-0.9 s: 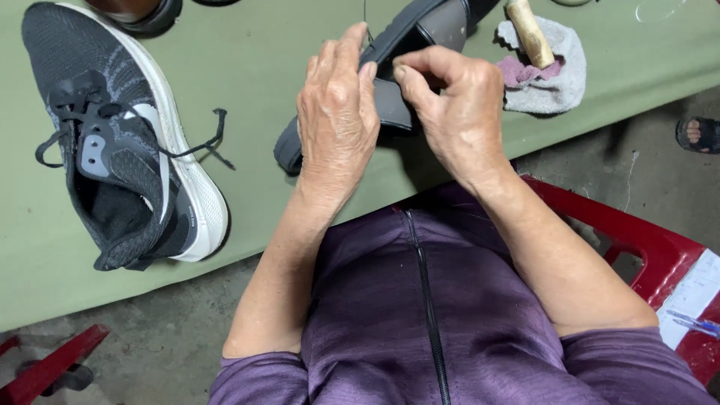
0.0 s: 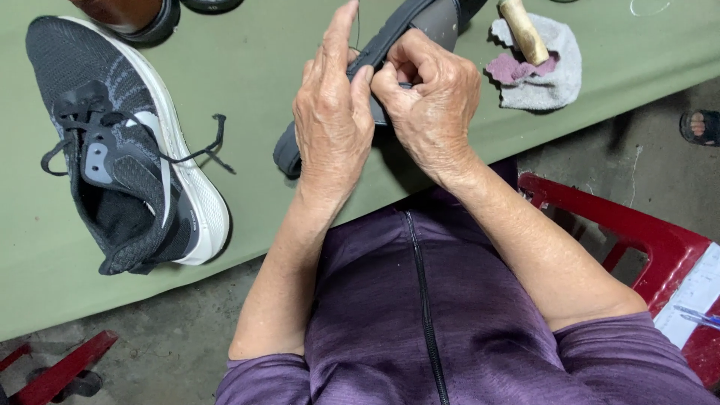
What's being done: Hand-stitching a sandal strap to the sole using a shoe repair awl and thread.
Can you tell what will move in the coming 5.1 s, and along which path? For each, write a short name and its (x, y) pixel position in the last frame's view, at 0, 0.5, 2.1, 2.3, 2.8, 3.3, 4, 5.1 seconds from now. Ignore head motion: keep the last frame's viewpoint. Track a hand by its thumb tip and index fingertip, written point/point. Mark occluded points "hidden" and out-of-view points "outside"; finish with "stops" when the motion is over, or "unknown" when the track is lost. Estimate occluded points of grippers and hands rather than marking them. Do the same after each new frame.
grey and black slide sandal: (377, 79) (375, 79) (389, 85) (388, 81) (391, 69) (385, 60) (381, 62) (381, 69)
wooden-handled awl: (521, 26) (521, 26) (521, 26) (521, 26) (521, 26) (521, 26) outside (448, 92)
black stitching thread: (359, 29) (355, 35) (360, 17) (355, 44) (363, 25) (363, 5) stops
left hand: (362, 76)/(348, 12) (359, 74)/(347, 11) (367, 78)/(326, 6) (364, 76)/(321, 3) (365, 67)/(362, 43) (353, 59)/(350, 45) (350, 60)/(344, 53) (355, 60)/(341, 60)
right hand: (391, 76)/(399, 82) (389, 64)/(386, 72) (364, 41)/(393, 54) (360, 40)/(371, 42) outside/(360, 18) unknown

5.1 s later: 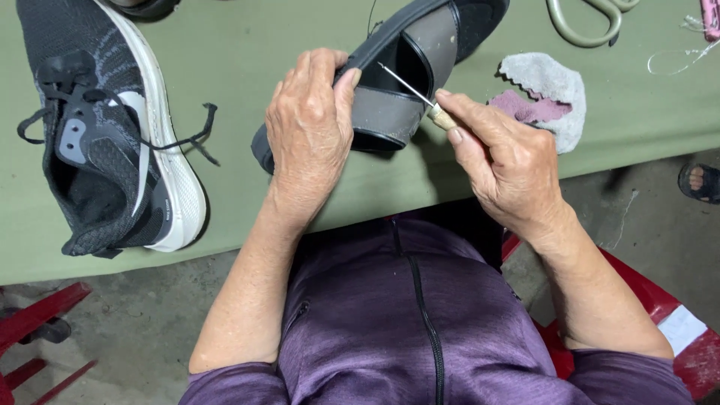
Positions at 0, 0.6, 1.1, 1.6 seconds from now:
grey and black slide sandal: (380, 81) (379, 77) (378, 74) (375, 66)
wooden-handled awl: (443, 118) (443, 108) (437, 103) (428, 99)
right hand: (454, 125)/(445, 94) (454, 116)/(440, 84) (448, 112)/(433, 81) (439, 106)/(428, 77)

